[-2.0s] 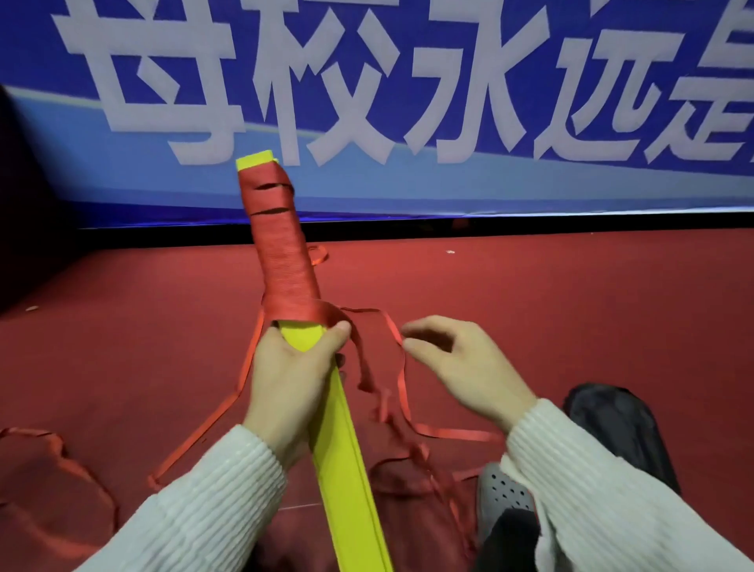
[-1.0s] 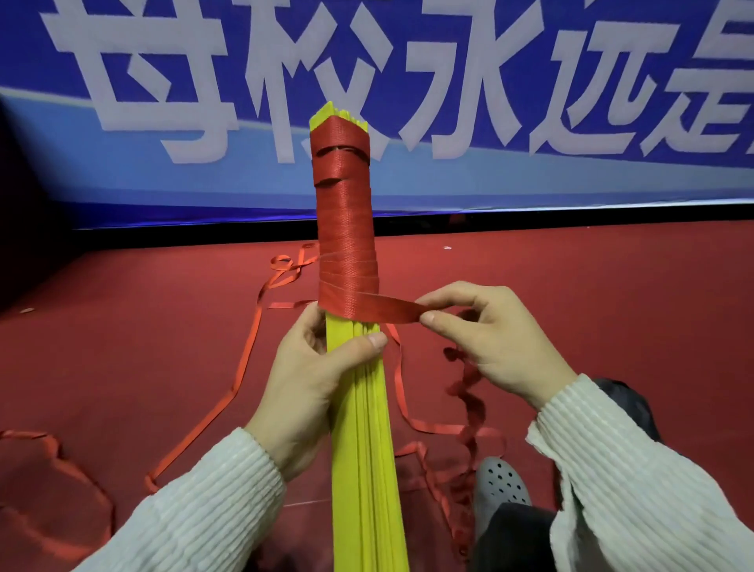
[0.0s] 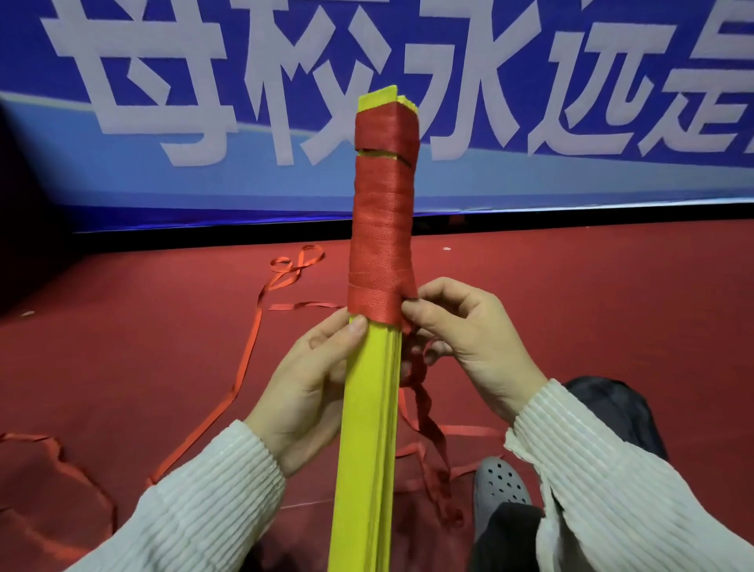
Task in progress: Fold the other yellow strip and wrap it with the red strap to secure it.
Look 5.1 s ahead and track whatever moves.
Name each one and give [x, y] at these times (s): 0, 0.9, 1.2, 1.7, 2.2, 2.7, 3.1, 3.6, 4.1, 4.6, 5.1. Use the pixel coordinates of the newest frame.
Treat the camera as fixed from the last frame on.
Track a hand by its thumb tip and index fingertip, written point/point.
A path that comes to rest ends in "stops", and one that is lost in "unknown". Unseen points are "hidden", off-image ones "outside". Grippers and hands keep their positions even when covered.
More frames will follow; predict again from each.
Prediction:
bundle of folded yellow strips: [372, 372] [344, 397] [348, 387] [373, 373] [325, 365] [327, 365] [360, 369] [376, 348] [357, 343] [370, 372] [370, 357]
red strap: [382, 283] [330, 297] [354, 292] [396, 290] [332, 286] [327, 282] [367, 280] [374, 282] [377, 284] [388, 276] [380, 294]
left hand: [371, 319]/[393, 315] [365, 330]/[332, 311] [377, 334]/[354, 316] [383, 327]/[399, 321] [313, 298]/[334, 303] [313, 297]/[336, 307] [352, 300]/[369, 302] [428, 364]/[377, 313] [393, 344]/[365, 309] [375, 326]/[372, 302] [408, 366]/[391, 352]
right hand: [407, 308]/[411, 312] [426, 331]/[406, 325] [436, 310]/[424, 310] [402, 322]/[394, 309] [452, 319]/[425, 313] [413, 311]/[403, 329] [393, 316]/[381, 319] [396, 315]/[382, 316] [445, 323]/[428, 315] [426, 305]/[424, 298] [431, 315]/[421, 311]

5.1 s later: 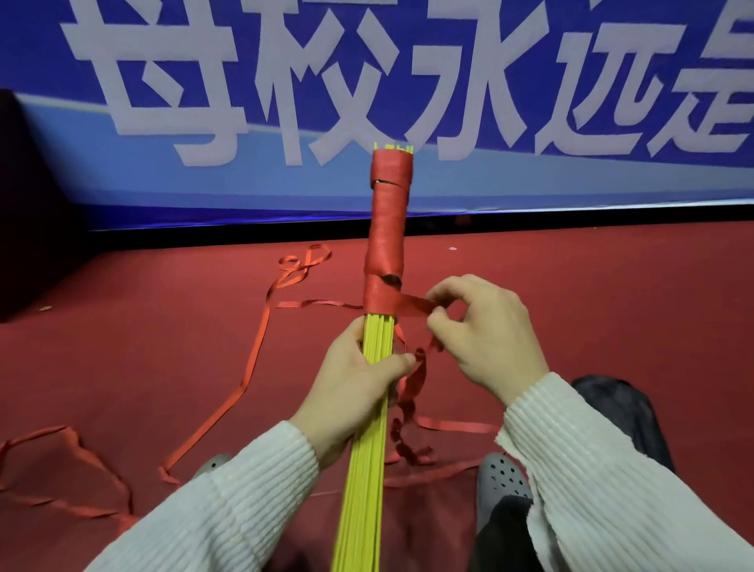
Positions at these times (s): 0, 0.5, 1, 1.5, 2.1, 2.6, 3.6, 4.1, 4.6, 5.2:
bundle of folded yellow strips: [377, 348] [364, 344] [382, 347] [341, 337] [365, 331] [363, 381] [362, 345] [374, 369] [383, 353] [381, 372]
red strap: [386, 289] [381, 286] [391, 280] [348, 279] [378, 276] [365, 289] [372, 291] [380, 283] [386, 286] [394, 276]
left hand: [413, 357]/[396, 343] [400, 351]/[375, 318] [431, 347]/[413, 328] [385, 337]/[362, 330] [392, 336]/[380, 310] [385, 333]/[387, 330] [401, 358]/[381, 328] [386, 334]/[373, 312] [434, 355]/[427, 364] [398, 332]/[408, 327]
right hand: [435, 309]/[425, 305] [446, 314]/[446, 317] [413, 313]/[416, 317] [447, 315]/[412, 309] [412, 302]/[413, 322] [442, 321]/[423, 320] [412, 339]/[407, 332] [431, 312]/[435, 318] [392, 317]/[408, 332] [422, 307]/[422, 309]

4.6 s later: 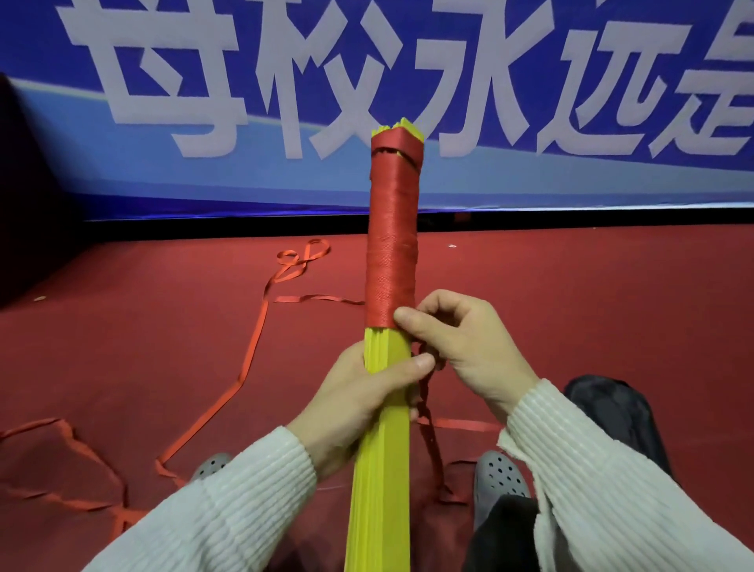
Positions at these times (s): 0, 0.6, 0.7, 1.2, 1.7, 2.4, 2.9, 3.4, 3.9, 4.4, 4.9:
bundle of folded yellow strips: [386, 351] [384, 371] [386, 359] [366, 334] [385, 340] [385, 360] [372, 343] [397, 336] [370, 370] [372, 348] [390, 350]
red strap: [390, 283] [398, 273] [400, 273] [369, 280] [396, 277] [395, 277] [380, 281] [409, 277] [374, 285] [383, 281] [403, 275]
left hand: [439, 354]/[431, 364] [402, 331]/[412, 325] [398, 314]/[419, 325] [412, 350]/[391, 330] [433, 333]/[426, 328] [396, 335]/[413, 320] [418, 353]/[399, 342] [412, 346]/[423, 327] [384, 329]/[389, 327] [429, 375]/[401, 336] [437, 369]/[419, 346]
right hand: [395, 314]/[412, 331] [426, 305]/[426, 307] [422, 305]/[423, 309] [432, 310]/[435, 307] [411, 310]/[420, 323] [428, 309]/[428, 312] [446, 322]/[428, 322] [424, 315]/[427, 318] [462, 332]/[434, 332] [404, 327]/[404, 314] [414, 309]/[413, 314]

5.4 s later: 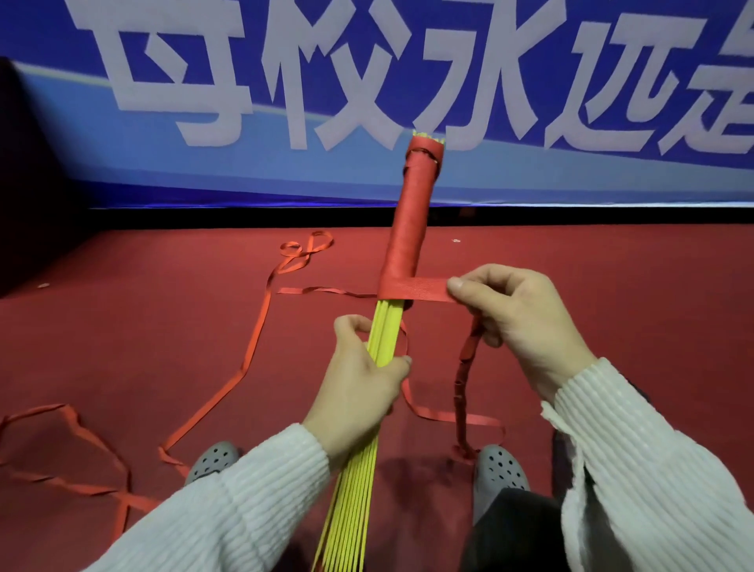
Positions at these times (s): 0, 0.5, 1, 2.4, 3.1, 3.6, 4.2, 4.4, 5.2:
bundle of folded yellow strips: [384, 336] [419, 318] [406, 334] [379, 313] [397, 357] [390, 338] [394, 320] [410, 347] [380, 331]
red strap: [402, 265] [429, 239] [422, 260] [390, 258] [417, 245] [408, 270] [413, 251] [431, 244] [394, 257]
left hand: [404, 354]/[376, 326] [442, 338]/[447, 327] [449, 362]/[440, 318] [419, 319]/[379, 299] [410, 324]/[408, 304] [433, 352]/[417, 344] [434, 335]/[412, 314] [423, 321]/[431, 304] [432, 343]/[412, 338]
right hand: [448, 280]/[458, 297] [449, 275]/[466, 301] [432, 302]/[445, 315] [442, 304]/[443, 310] [446, 295]/[444, 303] [431, 324]/[434, 319] [452, 296]/[455, 313] [439, 293]/[448, 313] [448, 304]/[437, 307]

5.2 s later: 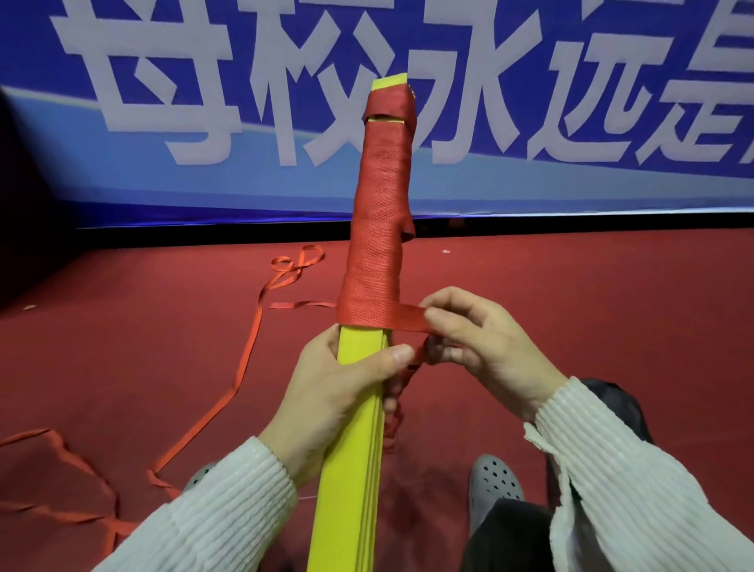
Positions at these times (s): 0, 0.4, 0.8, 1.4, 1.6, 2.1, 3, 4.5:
bundle of folded yellow strips: [362, 346] [382, 349] [363, 348] [392, 342] [366, 354] [363, 342] [368, 335] [390, 352]
red strap: [373, 274] [400, 279] [373, 276] [410, 256] [378, 276] [373, 268] [381, 256] [397, 274]
left hand: [411, 356]/[393, 351] [428, 350]/[415, 354] [404, 353]/[386, 353] [432, 376]/[411, 361] [401, 353]/[374, 347] [396, 353]/[369, 351] [396, 350]/[383, 351] [447, 368]/[414, 373]
right hand: [426, 317]/[417, 320] [399, 323]/[389, 310] [412, 323]/[410, 312] [411, 311]/[416, 316] [392, 330]/[411, 357] [421, 306]/[424, 335] [431, 306]/[429, 299] [413, 315]/[427, 325]

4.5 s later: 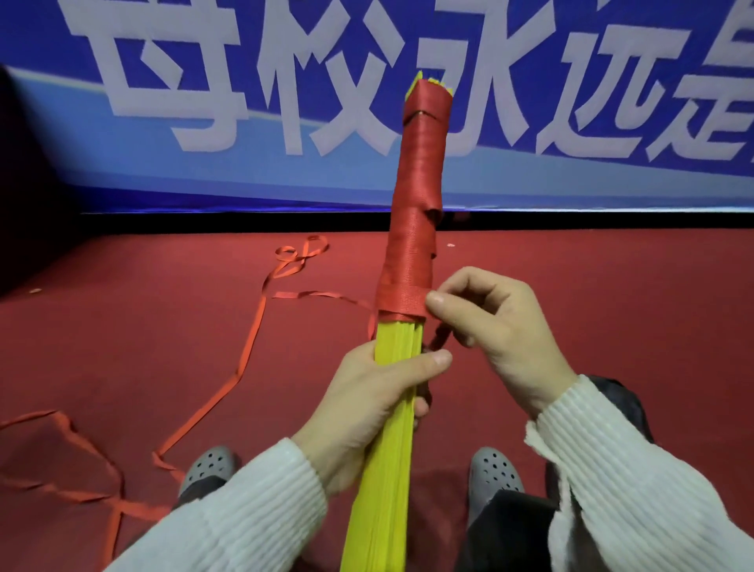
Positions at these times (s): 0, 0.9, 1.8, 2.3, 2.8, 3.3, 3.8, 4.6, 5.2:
bundle of folded yellow strips: [398, 340] [407, 348] [380, 338] [398, 344] [398, 338] [393, 339] [374, 341] [406, 336] [400, 342]
red strap: [408, 262] [441, 248] [411, 257] [415, 262] [415, 256] [401, 258] [386, 263] [431, 251] [432, 246]
left hand: [456, 358]/[422, 362] [405, 340]/[442, 351] [422, 347]/[419, 360] [438, 370]/[426, 361] [444, 363]/[440, 363] [430, 360]/[406, 348] [408, 348]/[380, 347] [435, 365]/[413, 355] [444, 382]/[437, 378]
right hand: [423, 304]/[437, 314] [450, 315]/[415, 307] [419, 316]/[408, 292] [430, 315]/[429, 310] [440, 306]/[424, 292] [414, 307]/[424, 310] [424, 305]/[429, 321] [418, 297]/[420, 310] [435, 308]/[414, 289]

